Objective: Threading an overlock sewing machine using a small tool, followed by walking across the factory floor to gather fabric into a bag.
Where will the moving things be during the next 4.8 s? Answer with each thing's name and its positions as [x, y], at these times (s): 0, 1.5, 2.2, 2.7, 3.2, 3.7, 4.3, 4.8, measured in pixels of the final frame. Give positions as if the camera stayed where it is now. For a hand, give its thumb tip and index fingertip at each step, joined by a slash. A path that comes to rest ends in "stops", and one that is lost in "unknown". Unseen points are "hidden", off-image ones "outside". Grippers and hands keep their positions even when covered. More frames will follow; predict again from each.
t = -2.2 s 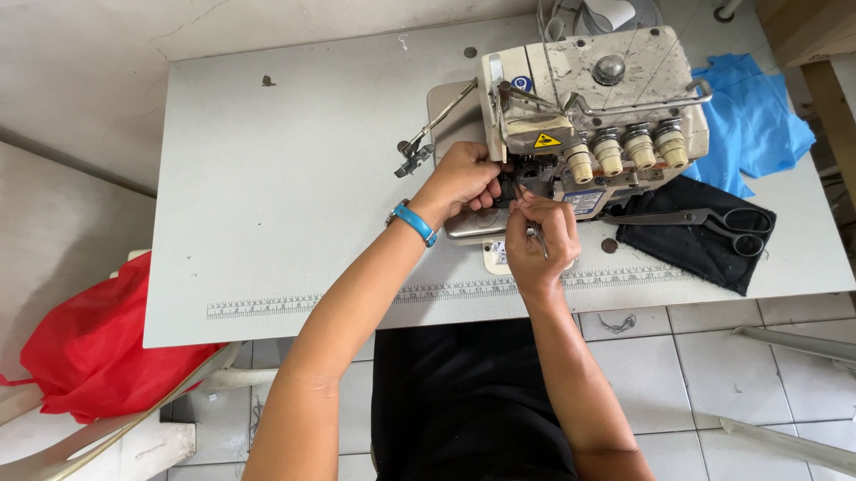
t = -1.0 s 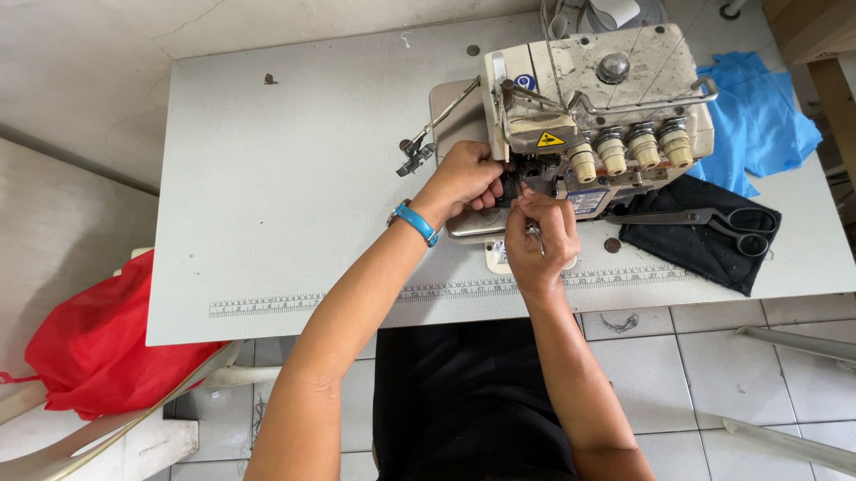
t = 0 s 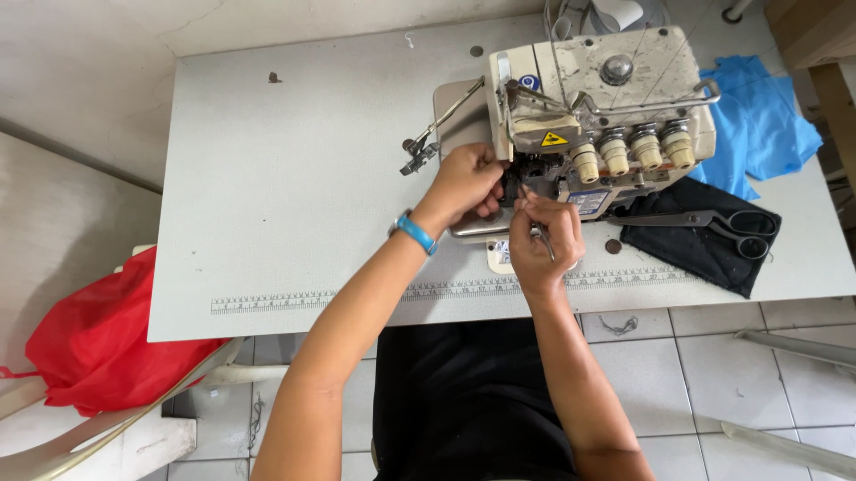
metal tweezers: [538, 228] hidden hidden hidden [651, 336] [612, 372] [596, 355] [593, 320]
black scissors: [709, 220] [666, 273] [645, 257] [699, 239] [704, 232] stops
left hand: [498, 170]/[505, 174] [562, 274]/[569, 269] [554, 284]/[562, 281] [566, 349]/[568, 345] [525, 306]/[523, 301] [520, 294]/[526, 299] [516, 291]/[525, 300] [473, 233]/[481, 223]
right hand: [529, 199]/[527, 214] [646, 268]/[642, 269] [625, 252]/[618, 252] [632, 241]/[660, 220] [617, 342]/[632, 328] [569, 351]/[591, 363] [562, 340]/[579, 354] [557, 289]/[561, 312]

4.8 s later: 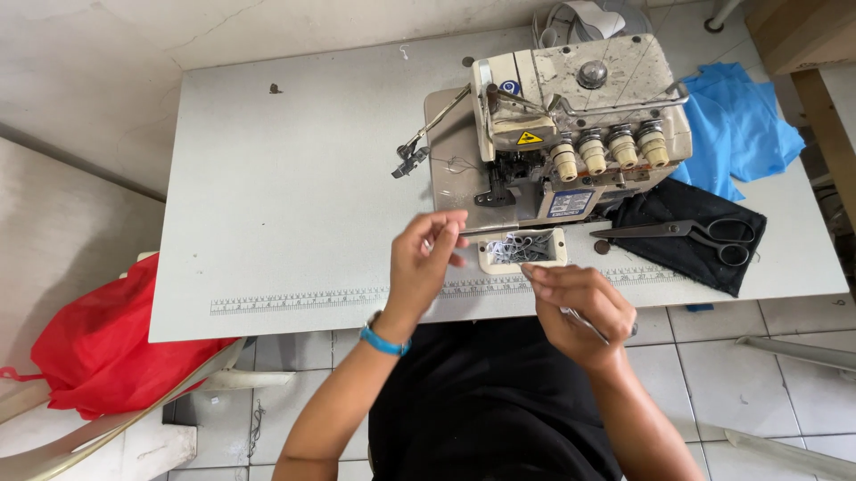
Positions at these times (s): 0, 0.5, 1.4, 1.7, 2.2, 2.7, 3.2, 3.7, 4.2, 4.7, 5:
metal tweezers: [567, 306] [526, 225] [520, 225] [520, 225] [520, 224] [517, 224] [517, 224] [517, 224] [519, 222] [520, 216] [548, 236]
left hand: [456, 227]/[465, 219] [483, 166]/[494, 170] [494, 170]/[498, 173] [492, 170]/[499, 172] [488, 171]/[499, 172] [492, 172]/[494, 176] [496, 169]/[494, 175] [492, 175]/[495, 176] [488, 171]/[492, 173] [477, 161]/[484, 160] [459, 185]/[467, 185]
right hand: [533, 278]/[537, 299] [517, 202]/[513, 215] [511, 195]/[507, 210] [511, 196]/[507, 210] [512, 192]/[506, 207] [509, 193]/[505, 207] [510, 192]/[504, 207] [510, 194]/[505, 208] [512, 194]/[507, 209] [512, 195]/[512, 207] [546, 234]/[531, 213]

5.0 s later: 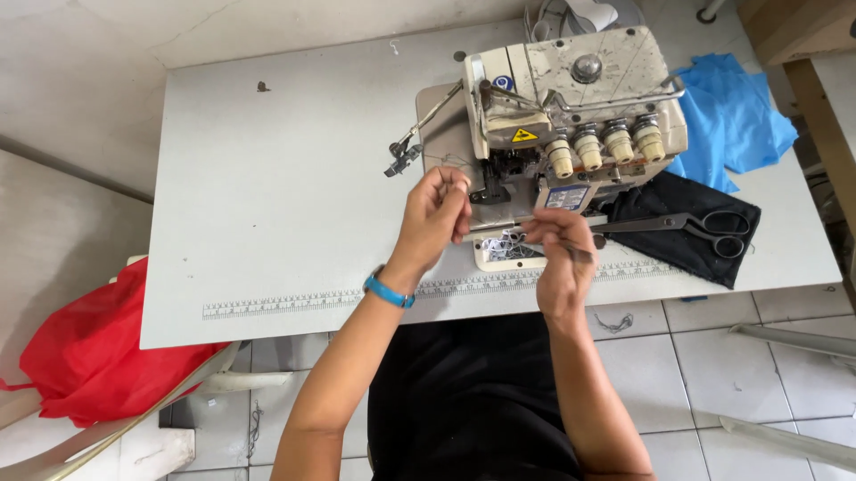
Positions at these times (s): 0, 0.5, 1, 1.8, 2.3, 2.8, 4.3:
metal tweezers: [551, 238] [548, 315] hidden hidden hidden hidden [561, 341]
black scissors: [683, 223] [683, 223] [694, 230] [616, 319] [621, 280] [688, 237] [693, 233]
left hand: [460, 187]/[468, 186] [521, 279]/[548, 270] [534, 281]/[534, 275] [560, 289]/[561, 283] [544, 273]/[541, 268] [553, 336]/[552, 327] [497, 282]/[502, 286]
right hand: [549, 236]/[534, 214] [518, 305]/[513, 307] [638, 232]/[635, 223] [593, 324]/[594, 318] [597, 265]/[581, 277] [642, 227]/[649, 217] [531, 327]/[551, 339]

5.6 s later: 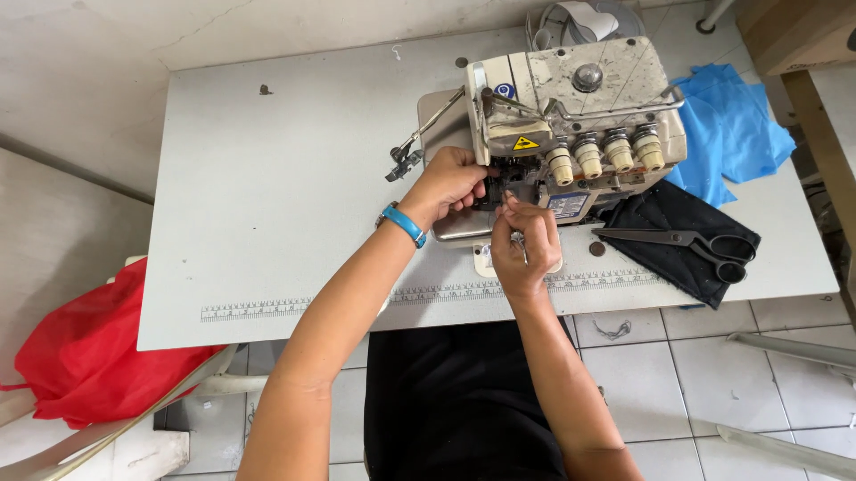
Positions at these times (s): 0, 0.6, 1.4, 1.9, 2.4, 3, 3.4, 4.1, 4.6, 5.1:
metal tweezers: [518, 234] [512, 230] [511, 229] [510, 229] [510, 229] [511, 230] [512, 229] [577, 298] [652, 296] hidden
left hand: [487, 174]/[489, 181] [481, 175]/[489, 181] [483, 176]/[489, 181] [484, 177]/[487, 182] [482, 179]/[486, 182] [487, 178]/[490, 182] [487, 176]/[490, 179] [519, 277]/[528, 248] [533, 294]/[535, 292] [532, 274]/[530, 279]
right hand: [509, 202]/[507, 221] [505, 199]/[501, 214] [505, 198]/[499, 215] [504, 198]/[498, 217] [504, 198]/[498, 215] [506, 197]/[501, 215] [504, 200]/[503, 216] [548, 282]/[569, 301] [615, 271]/[626, 265] [638, 249]/[636, 237]

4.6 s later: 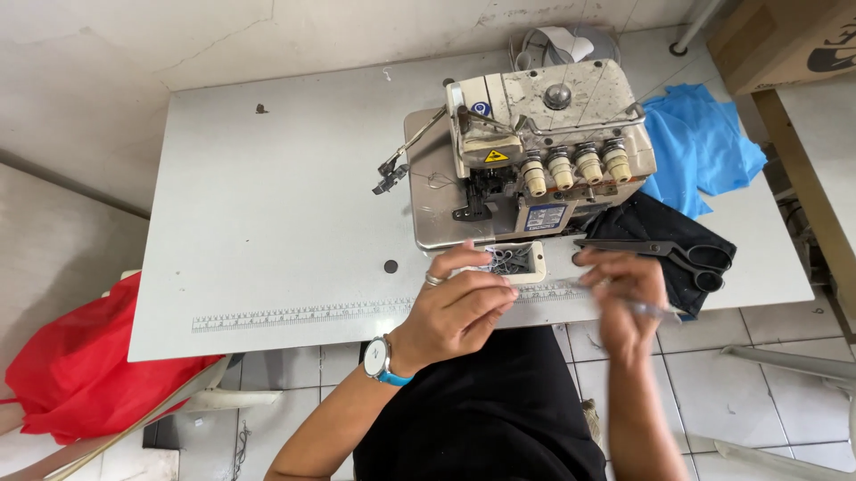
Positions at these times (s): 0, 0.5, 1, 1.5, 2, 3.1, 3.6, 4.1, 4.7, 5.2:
metal tweezers: [631, 303] hidden hidden hidden hidden [563, 367] [560, 356] [523, 259] [504, 243] [501, 241]
black scissors: [667, 250] [667, 261] [585, 332] [612, 303] [669, 243] [672, 233] stops
left hand: [513, 300]/[515, 298] [514, 282]/[513, 287] [530, 301]/[534, 303] [522, 304]/[526, 307] [535, 349]/[543, 353] [490, 304]/[505, 311] [475, 291]/[505, 294] [463, 198]/[472, 195] [474, 189]/[478, 194] [470, 190]/[477, 195]
right hand: [595, 279]/[606, 274] [624, 261]/[621, 249] [565, 341]/[567, 336] [586, 290]/[576, 302] [607, 255]/[621, 221] [526, 352]/[551, 362] [523, 339]/[548, 357] [506, 238]/[511, 256] [500, 214]/[497, 234] [496, 212]/[492, 230]

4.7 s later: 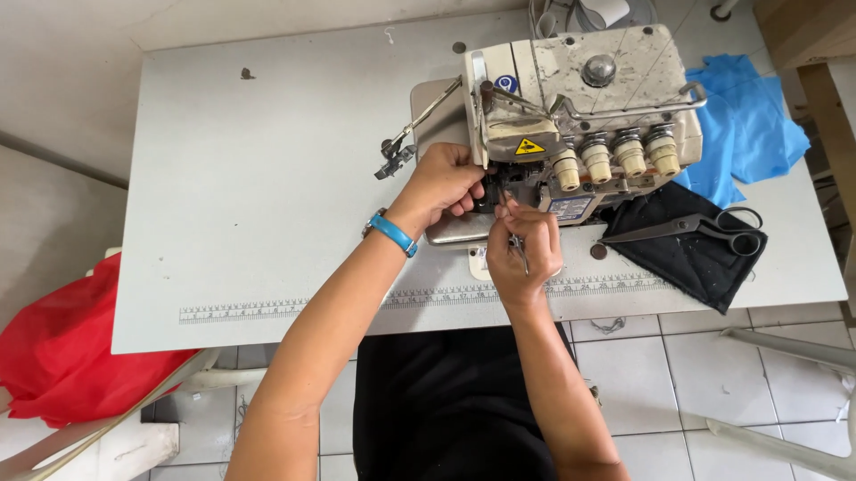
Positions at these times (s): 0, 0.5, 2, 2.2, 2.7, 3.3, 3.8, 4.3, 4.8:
metal tweezers: [515, 238] [511, 236] [509, 234] [510, 234] [510, 234] [512, 235] [511, 231] [510, 232] [529, 254]
left hand: [481, 173]/[485, 178] [476, 174]/[484, 180] [479, 175]/[486, 179] [480, 175]/[486, 179] [480, 177]/[486, 180] [481, 177]/[488, 180] [483, 177]/[486, 181] [488, 176]/[490, 180] [410, 171]/[415, 163]
right hand: [512, 205]/[507, 228] [507, 203]/[501, 224] [504, 200]/[499, 220] [505, 200]/[500, 220] [506, 200]/[501, 220] [507, 200]/[504, 222] [507, 198]/[502, 219] [507, 199]/[503, 219] [519, 231]/[528, 245]

